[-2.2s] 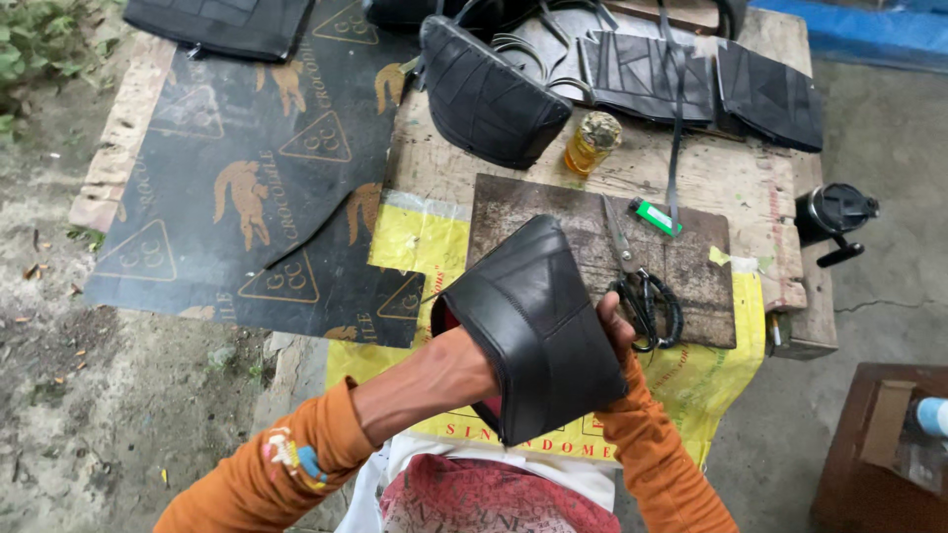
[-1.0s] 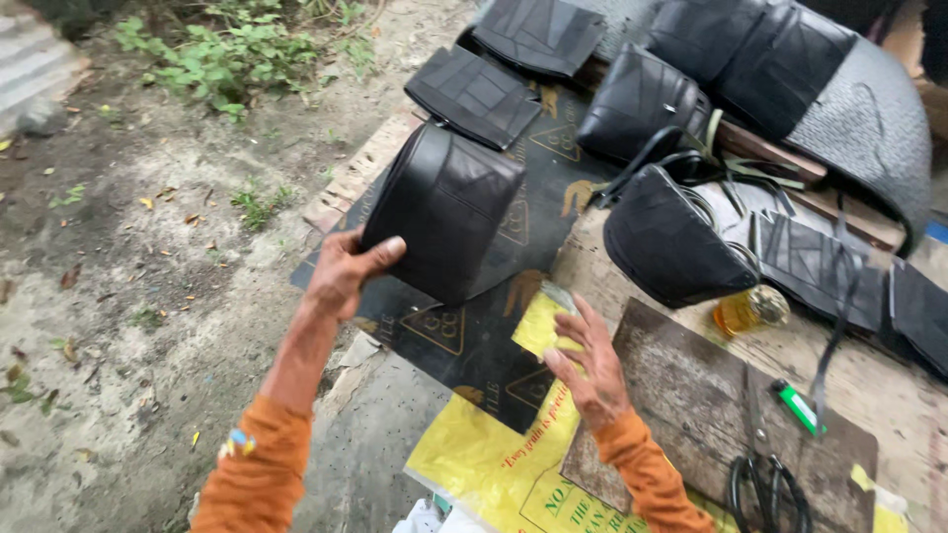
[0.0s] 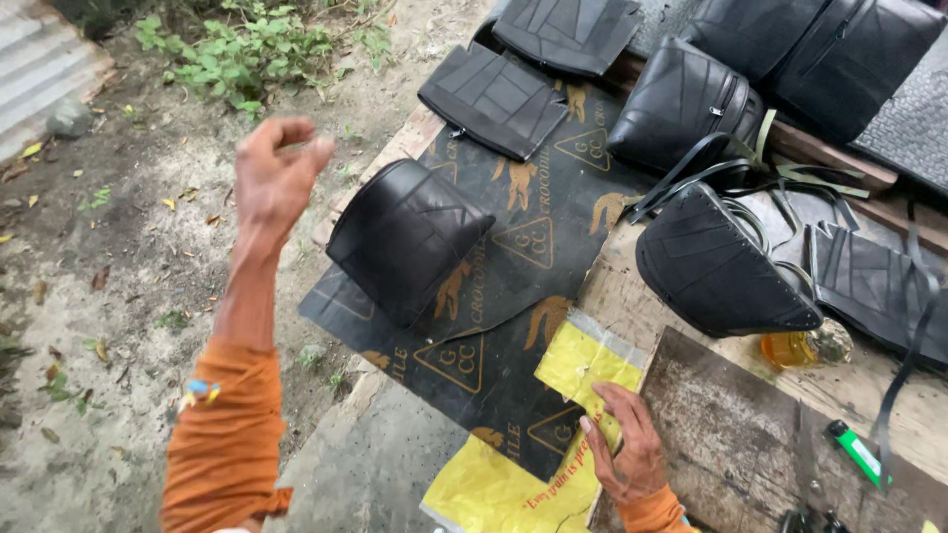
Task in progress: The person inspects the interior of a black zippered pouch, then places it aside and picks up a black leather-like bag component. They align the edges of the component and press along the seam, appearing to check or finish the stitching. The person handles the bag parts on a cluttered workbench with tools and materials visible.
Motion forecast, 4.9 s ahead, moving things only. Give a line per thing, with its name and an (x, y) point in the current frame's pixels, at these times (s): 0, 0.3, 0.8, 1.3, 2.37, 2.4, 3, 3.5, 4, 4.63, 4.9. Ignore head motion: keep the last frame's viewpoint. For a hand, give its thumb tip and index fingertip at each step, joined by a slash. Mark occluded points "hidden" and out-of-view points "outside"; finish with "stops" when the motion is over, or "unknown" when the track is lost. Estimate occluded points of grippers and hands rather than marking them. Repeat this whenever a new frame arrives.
black curved bag component with punched seam: (714, 266) (714, 266) (714, 266) (714, 266) (729, 418) (730, 419) (729, 415) (730, 416) (745, 426) (766, 428) (766, 428)
long black adhesive trim strip: (918, 326) (918, 326) (918, 326) (918, 326) (918, 326) (918, 326) (918, 326) (918, 326) (918, 326) (876, 367) outside
left hand: (336, 155)/(319, 135) (454, 111)/(397, 70) (445, 113)/(382, 88) (478, 90)/(471, 73) (740, 421)/(732, 334) (742, 423)/(732, 335) (749, 414)/(722, 338) (748, 407)/(717, 327) (741, 401)/(705, 315) (637, 363)/(628, 323) (657, 363)/(652, 326)
right hand: (590, 420)/(598, 386) (589, 425)/(598, 393) (587, 429)/(596, 394) (628, 416)/(637, 392) (761, 502)/(805, 446) (777, 486)/(810, 434) (768, 435)/(782, 389) (754, 433)/(779, 388) (784, 430)/(793, 401) (873, 375)/(883, 376) outside

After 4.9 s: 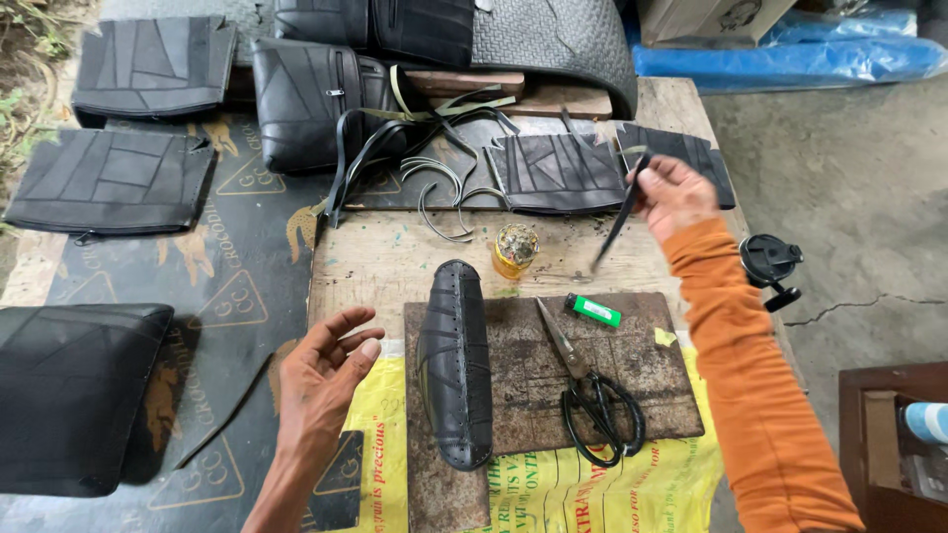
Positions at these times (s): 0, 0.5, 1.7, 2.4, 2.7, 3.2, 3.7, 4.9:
long black adhesive trim strip: (637, 178) (720, 279) (482, 475) outside outside outside outside (383, 493)
thin tape backing strip: hidden hidden hidden hidden hidden (848, 321) hidden (610, 288)
left hand: (374, 347)/(363, 314) (471, 415)/(485, 376) (520, 500)/(512, 490) (479, 457)/(485, 456) (447, 462)/(457, 482) outside outside (455, 353)/(432, 294)
right hand: (648, 174)/(649, 164) (740, 282)/(747, 253) (529, 457)/(522, 429) (508, 453)/(500, 424) (513, 480)/(512, 471) (873, 228)/(870, 231) (764, 147)/(766, 147) (488, 345)/(499, 311)

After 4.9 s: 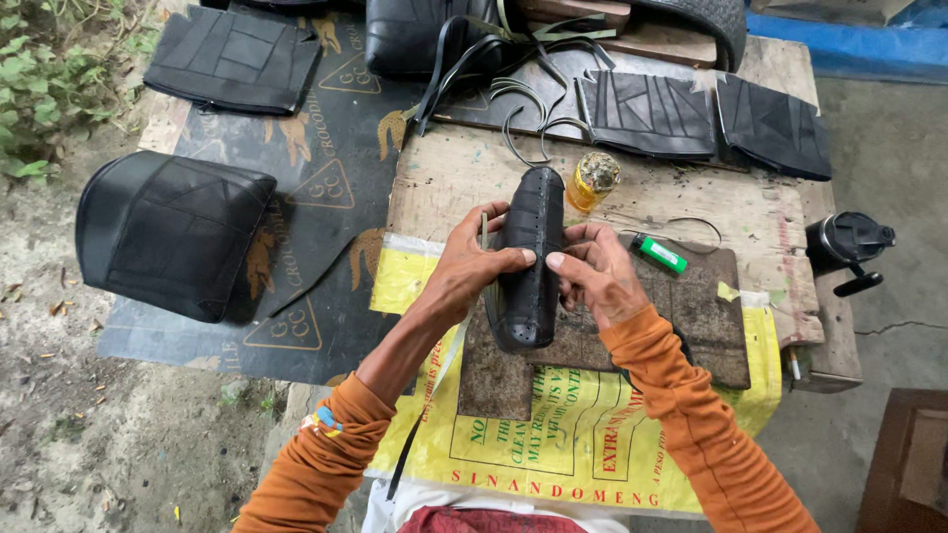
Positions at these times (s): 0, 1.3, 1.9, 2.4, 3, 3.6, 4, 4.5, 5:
black curved bag component with punched seam: (529, 258) (489, 242) (530, 267) (533, 281) (533, 275) (512, 262) (506, 260) (504, 248) (518, 264)
long black adhesive trim strip: (441, 370) (436, 359) (431, 357) (424, 354) (404, 378) (415, 426) (387, 480) (427, 416) (420, 412)
left hand: (528, 257)/(510, 206) (432, 188)/(453, 204) (456, 241)/(473, 262) (446, 284)/(473, 211) (495, 276)/(492, 231) (471, 301)/(492, 278) (508, 312)/(520, 276) (522, 295)/(525, 274) (516, 281)/(500, 244)
right hand: (557, 259)/(570, 234) (552, 309)/(555, 258) (579, 270)/(593, 232) (602, 287)/(607, 227) (597, 287)/(608, 251) (573, 261)/(571, 235) (566, 262)/(575, 237) (559, 268)/(554, 241) (566, 268)/(545, 245)

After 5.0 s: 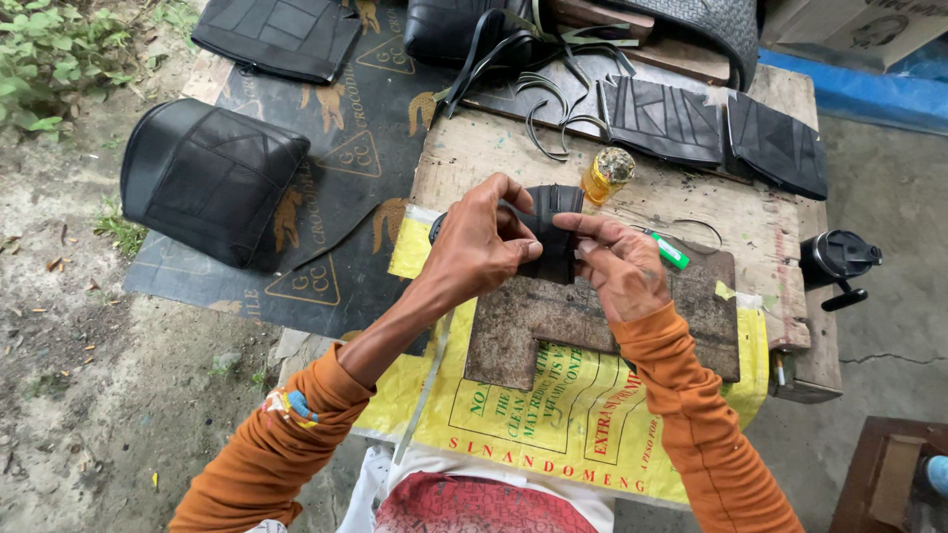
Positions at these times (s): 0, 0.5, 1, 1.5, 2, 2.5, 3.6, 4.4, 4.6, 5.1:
black curved bag component with punched seam: (542, 230) (537, 229) (536, 231) (534, 229) (534, 232) (535, 250) (540, 248) (543, 237) (549, 232) (542, 217)
long black adhesive trim strip: (436, 363) (430, 360) (428, 361) (428, 359) (432, 353) (426, 329) (421, 325) (426, 304) stops
left hand: (537, 249)/(525, 214) (536, 251)/(514, 215) (536, 254)/(513, 222) (537, 253)/(515, 223) (525, 253)/(515, 226) (497, 279)/(479, 276) (483, 271)/(475, 268) (491, 254)/(476, 256) (502, 246)/(486, 250) (497, 238)/(478, 245)
right hand: (581, 246)/(563, 223) (576, 251)/(557, 227) (572, 262)/(554, 231) (568, 262)/(553, 229) (568, 257)/(564, 226) (600, 265)/(592, 235) (595, 257)/(597, 232) (592, 235)/(607, 205) (599, 237)/(589, 214) (567, 276)/(551, 216)

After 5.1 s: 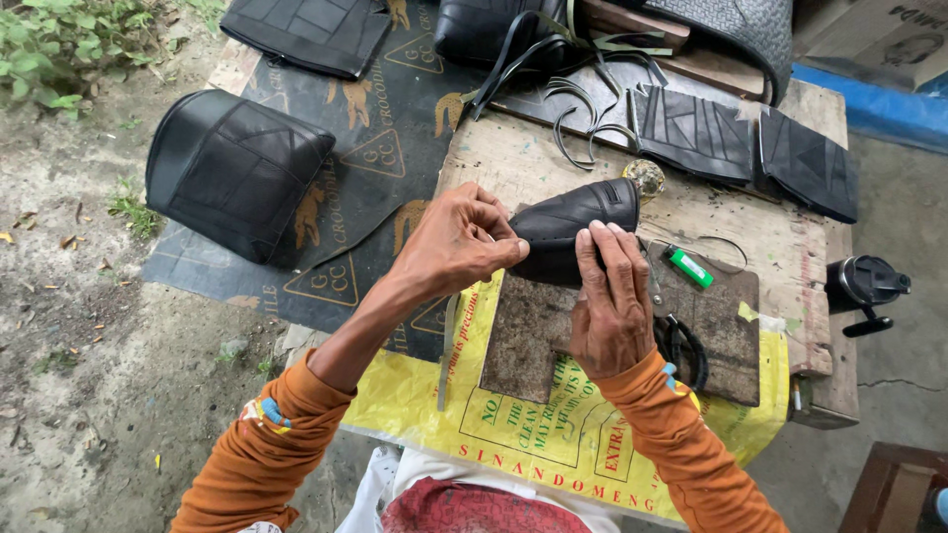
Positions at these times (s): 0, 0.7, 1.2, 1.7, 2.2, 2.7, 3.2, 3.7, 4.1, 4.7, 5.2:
black curved bag component with punched seam: (572, 231) (571, 233) (566, 230) (570, 239) (577, 235) (598, 238) (547, 294) (529, 303) (565, 324) (549, 336) (560, 333)
long black adhesive trim strip: (450, 308) (454, 308) (439, 297) (442, 301) (452, 299) (483, 285) (530, 312) (505, 362) (576, 326) (549, 344) (560, 338)
left hand: (524, 250)/(503, 255) (515, 258)/(505, 261) (480, 266)/(479, 267) (485, 283)/(484, 281) (493, 277)/(495, 275) (541, 255)/(537, 255) (612, 283)/(608, 281) (625, 320)/(613, 321) (569, 326)/(554, 323) (534, 340)/(527, 342) (545, 335)/(532, 341)
right hand: (594, 292)/(582, 230) (570, 289)/(557, 238) (571, 288)/(556, 236) (575, 294)/(566, 246) (581, 292)/(576, 242) (600, 292)/(629, 230) (596, 331)/(622, 268) (599, 352)/(612, 281) (590, 364)/(599, 299) (584, 396)/(597, 324) (605, 376)/(615, 324)

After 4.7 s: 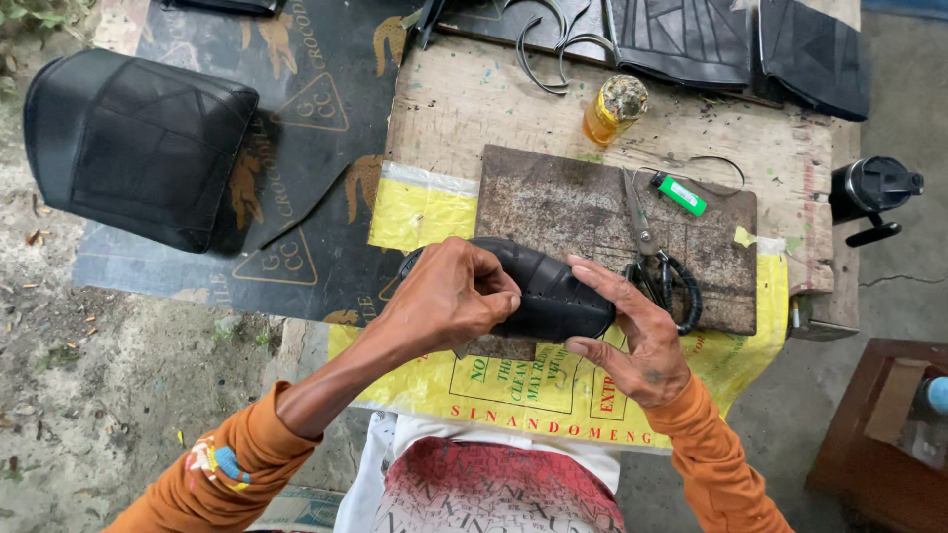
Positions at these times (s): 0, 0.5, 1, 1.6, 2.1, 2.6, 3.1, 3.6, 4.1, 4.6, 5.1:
long black adhesive trim strip: (526, 301) (537, 294) (532, 299) (532, 305) (538, 304) (535, 302) (507, 301) (506, 300) (479, 296) (467, 297) (466, 298)
left hand: (509, 300)/(503, 300) (519, 293)/(508, 300) (516, 298)/(501, 308) (514, 301)/(507, 307) (520, 295)/(513, 299) (516, 297)/(501, 305) (478, 298)/(467, 300) (476, 300)/(465, 300) (451, 301)/(428, 303) (433, 299)/(412, 295) (433, 296)/(411, 294)
right hand: (568, 350)/(577, 272) (588, 329)/(597, 270) (578, 350)/(597, 268) (576, 353)/(601, 269) (573, 339)/(573, 297) (567, 340)/(560, 295) (566, 336)/(553, 296) (567, 341)/(541, 295) (551, 348)/(526, 294) (550, 345)/(520, 297) (544, 349)/(514, 295)

